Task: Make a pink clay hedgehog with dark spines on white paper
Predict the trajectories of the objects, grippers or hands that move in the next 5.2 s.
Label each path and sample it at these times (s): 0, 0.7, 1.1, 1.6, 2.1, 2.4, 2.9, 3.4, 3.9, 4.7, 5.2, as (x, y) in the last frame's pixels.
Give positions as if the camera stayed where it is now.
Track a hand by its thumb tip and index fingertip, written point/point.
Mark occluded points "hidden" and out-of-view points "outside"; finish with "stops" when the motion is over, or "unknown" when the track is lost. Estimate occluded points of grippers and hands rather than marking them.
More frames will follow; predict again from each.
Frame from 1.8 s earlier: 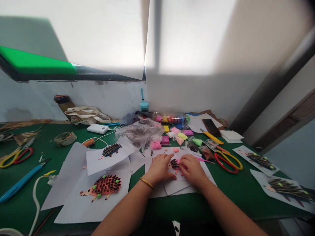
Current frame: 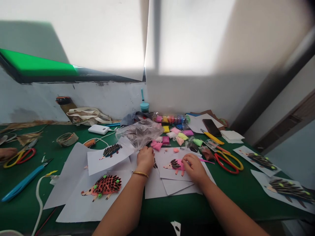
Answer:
left hand: (153, 154)/(153, 153) (173, 159)/(175, 159) (175, 166)/(172, 150) (175, 177)/(172, 152) stops
right hand: (184, 161)/(182, 163) (180, 161)/(178, 160) (181, 155)/(181, 157) (182, 158)/(180, 160) (181, 159)/(179, 160) (181, 159)/(179, 161) (180, 159)/(177, 159) (180, 159)/(177, 160) (180, 158)/(177, 159) (183, 155)/(179, 157) (184, 155)/(180, 156)

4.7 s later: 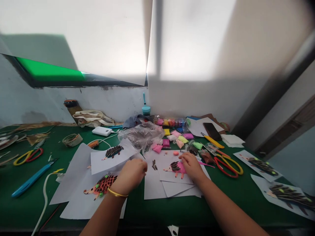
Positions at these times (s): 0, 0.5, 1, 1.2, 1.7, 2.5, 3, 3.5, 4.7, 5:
left hand: (143, 173)/(146, 173) (148, 172)/(149, 174) (174, 161)/(176, 157) (175, 167)/(175, 156) (176, 180)/(172, 155) (176, 180)/(172, 156) (176, 180)/(173, 158) (182, 175)/(176, 161) (184, 178)/(177, 163) (183, 181)/(177, 163)

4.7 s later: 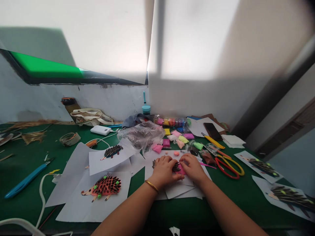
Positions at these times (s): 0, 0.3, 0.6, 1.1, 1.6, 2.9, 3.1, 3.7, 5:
left hand: (185, 179)/(178, 163) (183, 182)/(178, 163) (184, 183)/(178, 164) (183, 183)/(178, 164) (184, 182)/(178, 162) (176, 162)/(176, 162) (176, 163)/(176, 163) (177, 181)/(173, 157) (177, 180)/(173, 157)

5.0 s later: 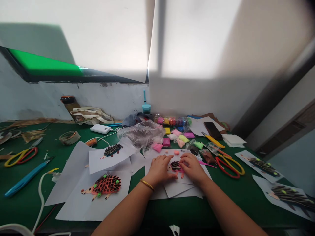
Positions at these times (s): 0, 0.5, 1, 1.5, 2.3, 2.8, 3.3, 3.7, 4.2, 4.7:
dark sunflower seed: hidden hidden hidden hidden (166, 157) (178, 162) (182, 163) (181, 163) hidden hidden
left hand: (177, 179)/(174, 157) (177, 179)/(173, 157) (178, 175)/(172, 156) (155, 156)/(156, 156) (164, 158)/(165, 156) (175, 167)/(175, 157) (176, 181)/(173, 155) stops
right hand: (181, 163)/(180, 164) (180, 162)/(179, 164) (186, 157)/(182, 154) (186, 157)/(182, 154) (186, 157)/(182, 155) (182, 162)/(182, 164) stops

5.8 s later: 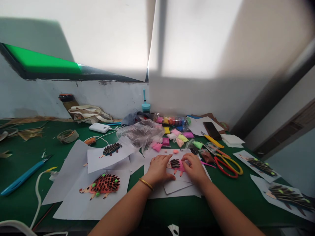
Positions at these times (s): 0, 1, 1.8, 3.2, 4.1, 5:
dark sunflower seed: hidden hidden hidden (169, 159) (179, 163) (177, 163)
left hand: (175, 180)/(172, 155) (175, 179)/(172, 155) (175, 180)/(172, 156) (167, 159)/(168, 160) (174, 184)/(173, 154) (174, 184)/(173, 155)

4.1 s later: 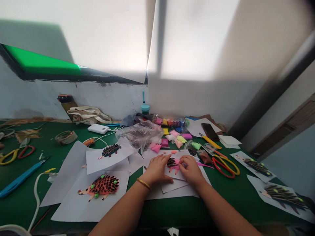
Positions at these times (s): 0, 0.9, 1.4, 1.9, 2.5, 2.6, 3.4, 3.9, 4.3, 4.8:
left hand: (173, 185)/(171, 155) (172, 185)/(171, 155) (171, 179)/(170, 155) (171, 179)/(170, 155) (171, 180)/(170, 156) (171, 180)/(170, 155) (170, 166)/(168, 153) (146, 164)/(149, 162) (146, 166)/(147, 168) (147, 164)/(148, 162)
right hand: (181, 164)/(179, 166) (178, 165)/(177, 167) (180, 165)/(178, 166) (179, 164)/(176, 165) (179, 164)/(177, 165) (179, 163)/(177, 164) (183, 162)/(178, 157) stops

